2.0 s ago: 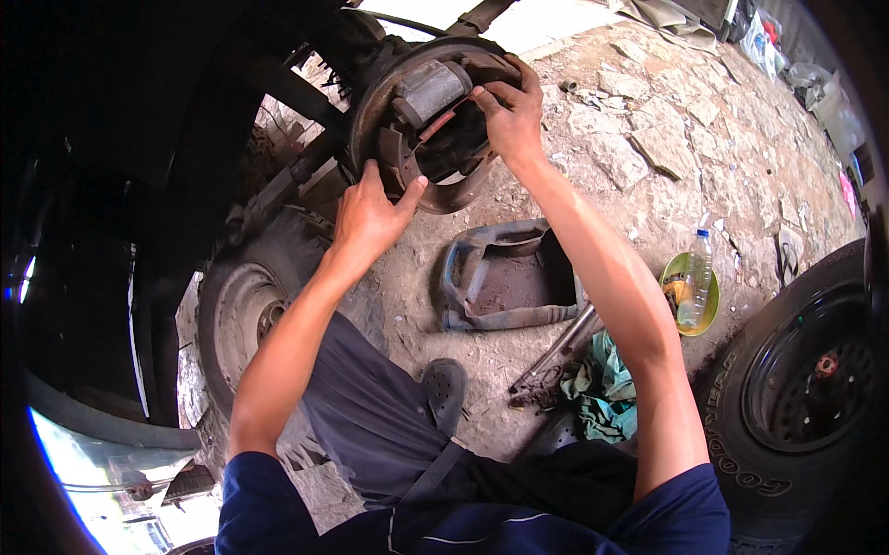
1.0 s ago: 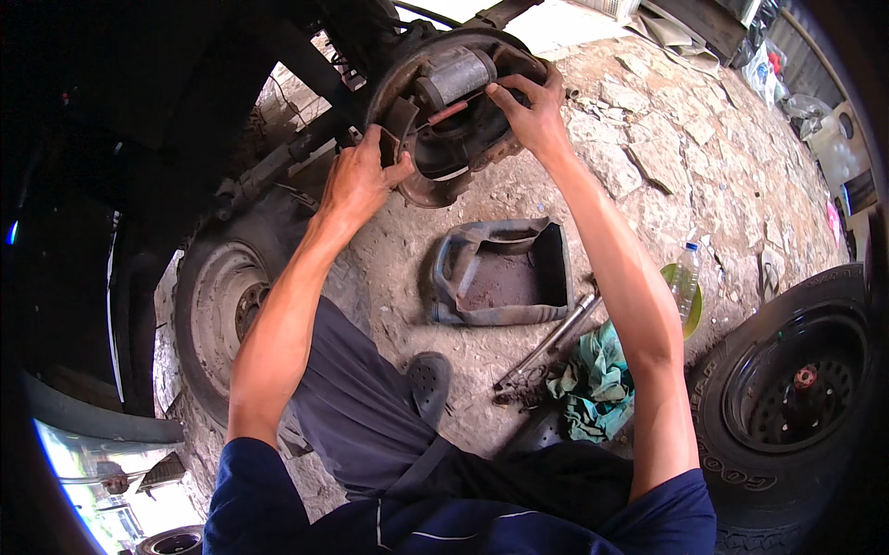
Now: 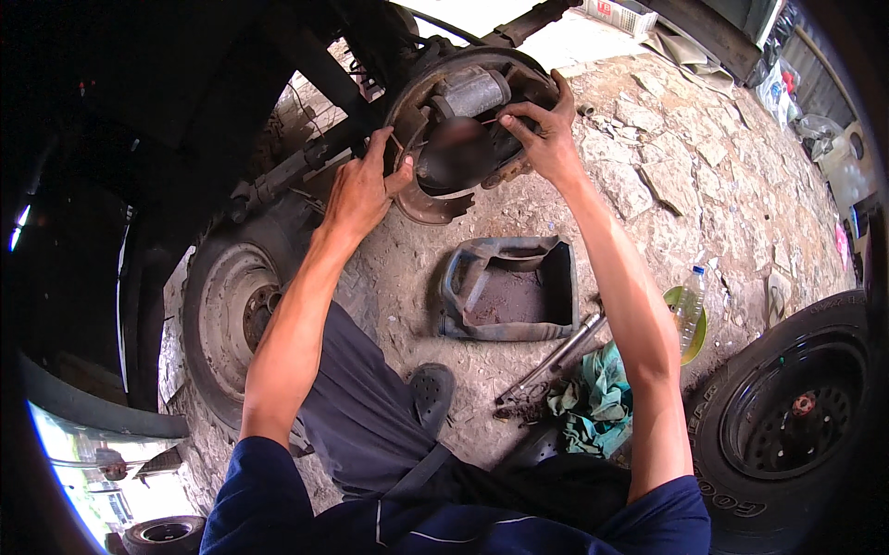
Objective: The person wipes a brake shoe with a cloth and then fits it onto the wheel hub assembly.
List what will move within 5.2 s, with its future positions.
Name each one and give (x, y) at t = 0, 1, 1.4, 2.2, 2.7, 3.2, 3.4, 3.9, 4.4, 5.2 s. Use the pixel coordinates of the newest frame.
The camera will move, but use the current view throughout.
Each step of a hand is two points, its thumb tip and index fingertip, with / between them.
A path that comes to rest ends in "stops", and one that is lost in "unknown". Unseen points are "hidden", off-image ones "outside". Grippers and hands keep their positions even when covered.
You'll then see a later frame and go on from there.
rusty curved brake shoe with pivot lever: (539, 125) (541, 120) (537, 123) (548, 180) (525, 207) (517, 215) stops
red brake return spring: (464, 133) (464, 133) (464, 133) (464, 133) (464, 133) (428, 170) (429, 166) (458, 154) hidden hidden
right hand: (502, 122)/(506, 109) (507, 130)/(509, 121) (498, 127)/(507, 112) (562, 159)/(578, 149) (513, 204)/(525, 204) (435, 176)/(443, 158) (434, 175)/(436, 155) (461, 169)/(468, 147) (612, 343)/(613, 344) (601, 305)/(604, 300)

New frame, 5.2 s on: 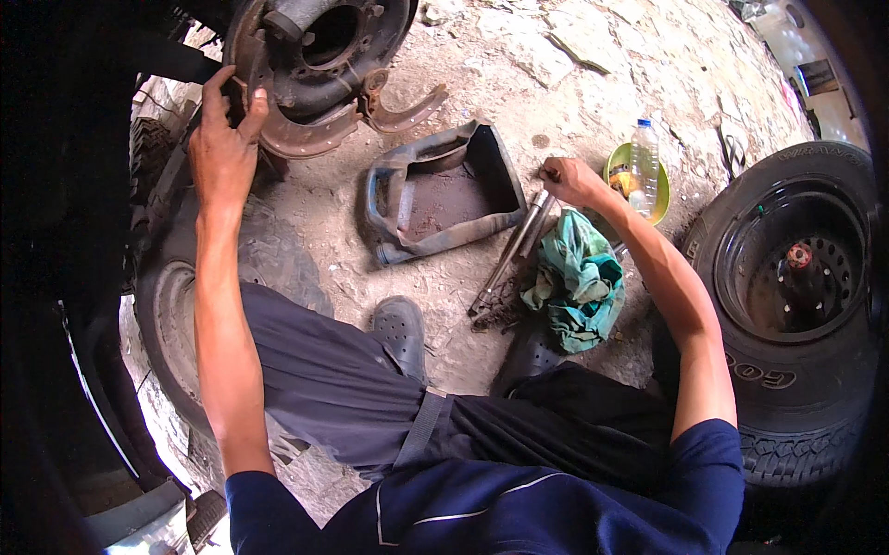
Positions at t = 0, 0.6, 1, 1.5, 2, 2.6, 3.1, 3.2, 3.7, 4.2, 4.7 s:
rusty curved brake shoe with pivot lever: (407, 118) (407, 118) (407, 118) (407, 118) (407, 118) (407, 118) (418, 87) (421, 86) (427, 80) (426, 79) hidden
right hand: (547, 182)/(548, 176) (571, 203)/(572, 202) (623, 181)/(625, 181) (616, 168)/(615, 166) (549, 117)/(556, 124) (361, 131)/(353, 118) (358, 125)/(346, 114) (357, 121)/(346, 111) (360, 121)/(350, 109) (369, 125)/(355, 116) (360, 117)/(348, 106)

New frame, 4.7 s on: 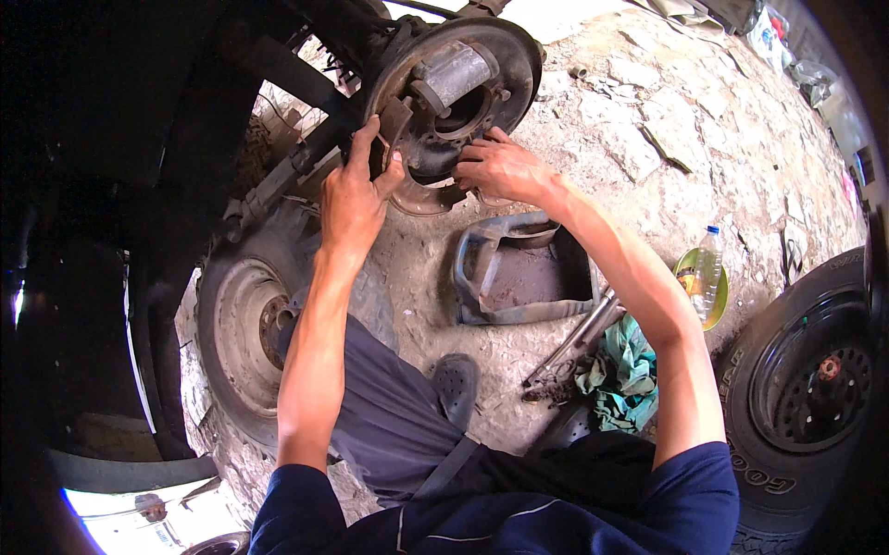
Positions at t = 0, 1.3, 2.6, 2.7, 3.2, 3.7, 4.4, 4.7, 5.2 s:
rusty curved brake shoe with pivot lever: hidden (545, 178) (520, 191) (520, 191) (555, 155) (578, 122) (582, 123) (588, 125) (594, 129)
rusty curved brake shoe: (396, 189) (403, 183) (383, 173) (396, 163) (381, 172) (384, 168) stops
left hand: (399, 157)/(373, 118) (404, 164)/(367, 128) (452, 189)/(453, 180) (463, 185)/(461, 178) (460, 187)/(458, 177) (472, 177)/(481, 155) (492, 175)/(493, 153) (495, 173)/(494, 151) (483, 169)/(507, 158)
right hand: (469, 188)/(460, 175) (483, 182)/(480, 170) (518, 176)/(528, 173) (534, 183)/(522, 202) (516, 157)/(512, 165) (550, 121)/(561, 123) (554, 119)/(559, 125) (551, 120)/(558, 124) (543, 134)/(562, 134)

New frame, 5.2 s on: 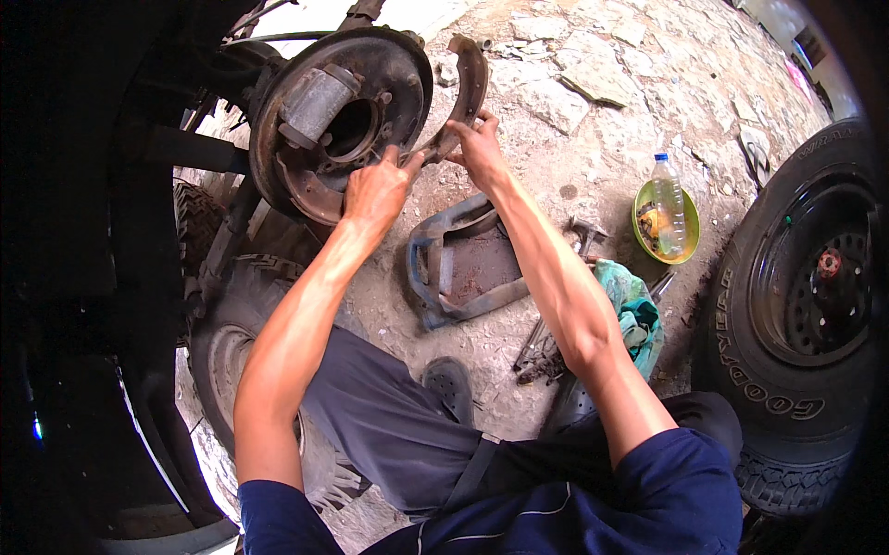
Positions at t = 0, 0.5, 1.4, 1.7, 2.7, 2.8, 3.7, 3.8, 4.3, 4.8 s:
rusty curved brake shoe: (306, 201) (298, 216) (290, 218) (292, 212) (415, 246) (413, 252) (314, 181) (302, 162) (320, 124) (327, 107)
left hand: (397, 175)/(419, 156) (400, 184)/(423, 157) (386, 190)/(409, 162) (388, 183)/(411, 157) (412, 187)/(405, 174) (410, 189)/(401, 183) (410, 184)/(429, 164) (404, 166)/(420, 147) (409, 153)/(426, 144) (405, 142)/(409, 140)
right hand: (450, 119)/(472, 112) (455, 121)/(472, 114) (457, 128)/(455, 120) (457, 128)/(455, 120) (454, 141)/(460, 124) (455, 140)/(460, 122) (454, 142)/(458, 122) (454, 141)/(457, 123) stops

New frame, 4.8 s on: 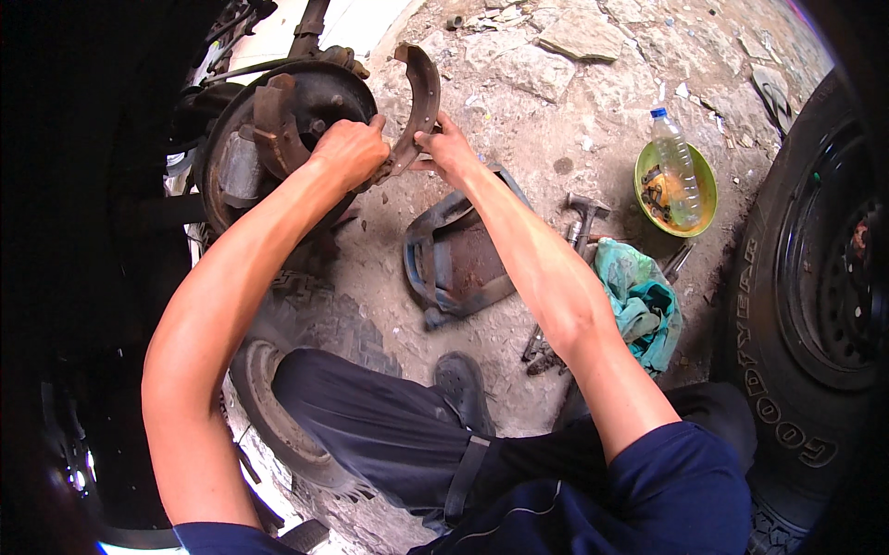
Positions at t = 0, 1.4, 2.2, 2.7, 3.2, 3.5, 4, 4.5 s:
rusty curved brake shoe with pivot lever: (424, 108) (436, 105) (440, 134) (434, 162) (388, 205) stops
rusty curved brake shoe: (282, 142) (335, 96) (382, 257) (389, 292) (388, 299) (389, 311) (422, 327) (403, 328)
left hand: (364, 155)/(372, 149) (391, 143)/(382, 143) (385, 206)/(386, 183) (378, 233)/(372, 215) (353, 227)/(343, 209) (355, 230)/(341, 220) (364, 250)/(365, 252) (375, 261)/(364, 252)
right hand: (415, 134)/(420, 114) (421, 143)/(424, 124) (422, 158)/(415, 154) (418, 182)/(413, 191) (359, 239)/(383, 220) (376, 243)/(385, 218) (396, 248)/(389, 235) (351, 256)/(369, 237)

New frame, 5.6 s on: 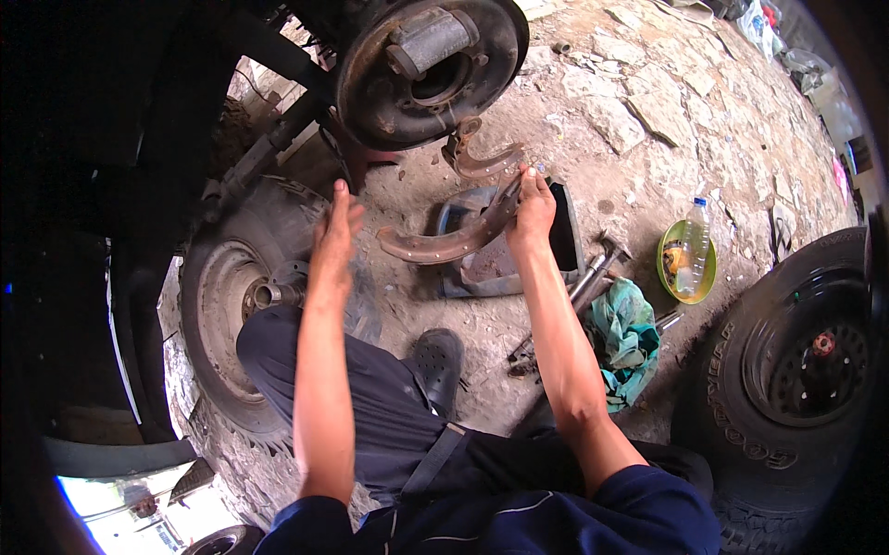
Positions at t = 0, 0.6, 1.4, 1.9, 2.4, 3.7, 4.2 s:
rusty curved brake shoe with pivot lever: (490, 165) (490, 165) (490, 164) (490, 163) (498, 147) (498, 128) (523, 135)
rusty curved brake shoe: (460, 243) (484, 179) (568, 157) (553, 135) (512, 107) (514, 105) (524, 90)
left hand: (340, 191)/(352, 203) (516, 195)/(465, 174) (611, 127)/(567, 117) (450, 179)/(421, 161) (455, 169)/(435, 160) (470, 165)/(444, 163) (461, 183)/(440, 176)
right hand: (529, 170)/(516, 166) (498, 173)/(492, 167) (479, 183)/(488, 176) (498, 142)/(488, 156) (473, 121)/(472, 137) (487, 110)/(489, 122) (480, 133)/(485, 131)

